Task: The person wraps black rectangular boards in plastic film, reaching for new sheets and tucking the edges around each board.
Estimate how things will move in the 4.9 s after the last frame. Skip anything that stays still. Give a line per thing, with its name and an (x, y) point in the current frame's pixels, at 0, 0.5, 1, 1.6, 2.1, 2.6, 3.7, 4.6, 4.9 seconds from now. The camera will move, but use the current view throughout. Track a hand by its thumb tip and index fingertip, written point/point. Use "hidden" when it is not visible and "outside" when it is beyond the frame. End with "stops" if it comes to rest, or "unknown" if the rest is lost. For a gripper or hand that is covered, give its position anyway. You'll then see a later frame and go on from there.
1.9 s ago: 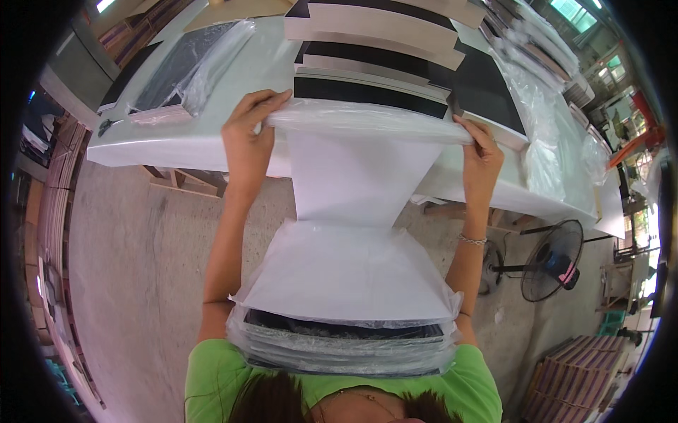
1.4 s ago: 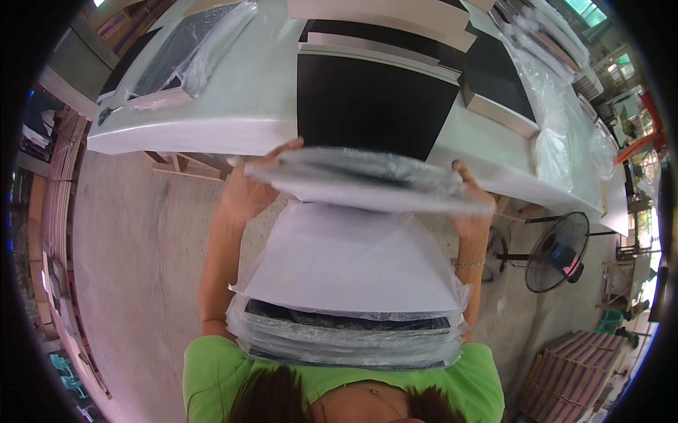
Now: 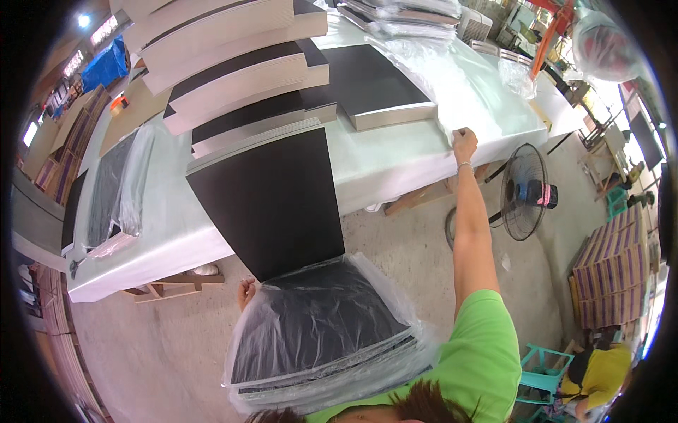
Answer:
clear plastic bag: hidden hidden hidden (448, 93) (448, 94) (446, 96) (376, 154) (323, 212) (308, 231)
left hand: (251, 284)/(252, 280) (227, 276)/(228, 272) (238, 290)/(240, 286) (245, 301)/(244, 296) unknown
right hand: (453, 130)/(456, 131) (457, 125)/(462, 128) (463, 122)/(463, 126) (464, 113)/(465, 113) (458, 117)/(458, 117) (455, 115)/(455, 119) (332, 174)/(325, 165) (416, 134)/(407, 138) (353, 183)/(353, 169)

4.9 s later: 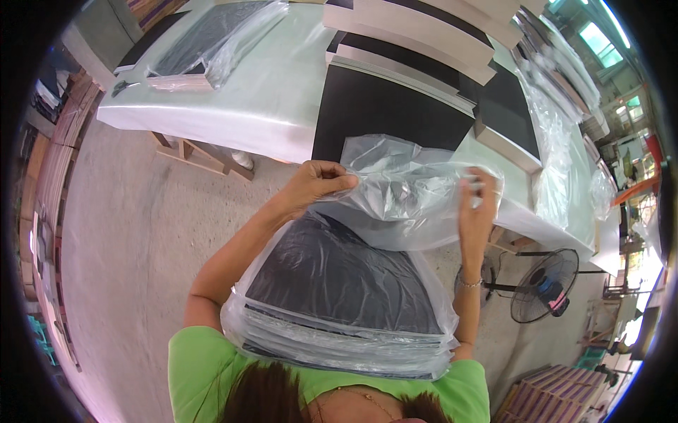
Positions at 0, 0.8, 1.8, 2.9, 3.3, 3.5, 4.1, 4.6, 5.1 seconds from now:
black and white rectangular board: (381, 127) (381, 127) (381, 127) (381, 127) (381, 127) (381, 127) (381, 127) (381, 127) (391, 152)
clear plastic bag: (408, 192) (402, 190) (386, 215) (407, 227) (341, 210) (407, 209) (362, 185) (415, 156) (411, 123)
clear plastic bag: hidden hidden hidden hidden (414, 218) (407, 226) (385, 251) (422, 228) (422, 204)
left hand: (353, 178)/(353, 184) (320, 154)/(332, 159) (386, 194)/(376, 191) (351, 188)/(376, 201) (306, 100)/(343, 112) (321, 150)/(351, 162) (267, 114)/(291, 110) (338, 140)/(342, 120) (301, 110)/(340, 67)
right hand: (469, 183)/(476, 172) (477, 242)/(480, 232) (392, 195)/(386, 185) (473, 199)/(457, 196) (392, 246)/(384, 237) (461, 200)/(445, 193) (449, 236)/(423, 231) (486, 183)/(494, 180) (481, 163)/(482, 121)

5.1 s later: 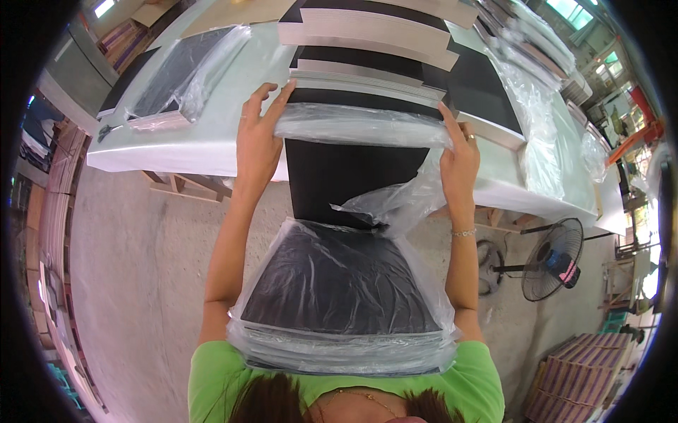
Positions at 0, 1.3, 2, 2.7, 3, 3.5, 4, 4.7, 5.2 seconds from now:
black and white rectangular board: (358, 157) (344, 274) stops
clear plastic bag: (362, 126) (345, 284) stops
clear plastic bag: (400, 201) (463, 231) (414, 198) (390, 201) (393, 209) (402, 213) (386, 229) (391, 218) (358, 199)
left hand: (266, 133)/(294, 86) (290, 200)/(295, 200) (405, 195)/(399, 177) (388, 158)/(384, 161) (399, 176)/(391, 185) (405, 183)/(397, 185) (400, 188)/(390, 192) (373, 179)/(380, 172) (295, 144)/(323, 137)
right hand: (453, 150)/(445, 107) (516, 191)/(497, 185) (450, 166)/(443, 118) (417, 181)/(433, 128) (410, 177)/(422, 134) (416, 193)/(422, 166) (412, 203)/(420, 195) (414, 198)/(413, 205) (462, 177)/(437, 168)

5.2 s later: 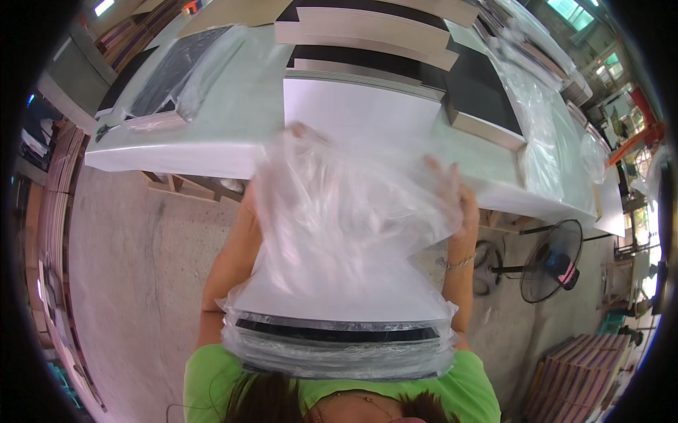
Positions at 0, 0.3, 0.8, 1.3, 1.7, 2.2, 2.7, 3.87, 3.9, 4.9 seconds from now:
black and white rectangular board: (356, 140) (356, 140) (356, 140) (350, 147) (343, 166) (341, 242) (339, 286) stops
clear plastic bag: (355, 201) (369, 188) (378, 172) (358, 110) (349, 123) (341, 247) (341, 291) stops
left hand: (291, 144)/(320, 137) (285, 142)/(318, 130) (256, 171)/(284, 152) (266, 111)/(286, 75) (257, 132)/(273, 89) (276, 217)/(290, 204) (284, 216)/(285, 214) (266, 210)/(267, 207) (268, 212)/(269, 209) (287, 174)/(288, 159)
right hand: (461, 179)/(437, 169) (482, 206)/(450, 185) (495, 176)/(455, 142) (449, 138)/(456, 114) (461, 140)/(459, 116) (430, 218)/(428, 207) (401, 225)/(400, 219) (527, 171)/(528, 171) (529, 171)/(530, 170) (552, 144)/(546, 144)

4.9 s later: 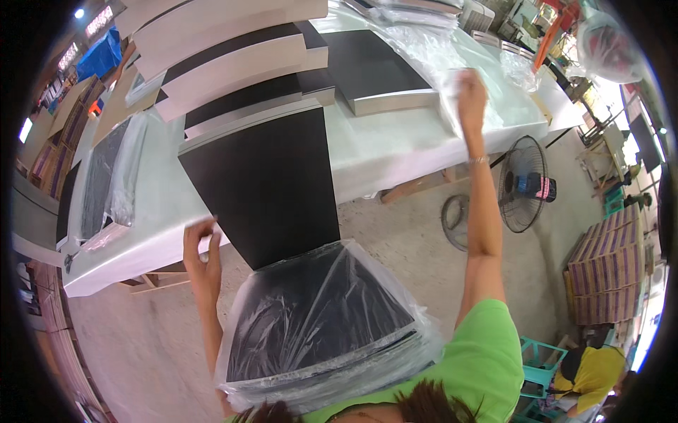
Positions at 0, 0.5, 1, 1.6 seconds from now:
clear plastic bag: (450, 85) (363, 210) (335, 242) (310, 214)
left hand: (222, 239)/(216, 226) (277, 228)/(282, 217) (282, 219)/(280, 208) (283, 224)/(272, 210)
right hand: (458, 81)/(453, 84) (428, 131)/(422, 138) (302, 221)/(297, 180) (342, 166)/(341, 180)

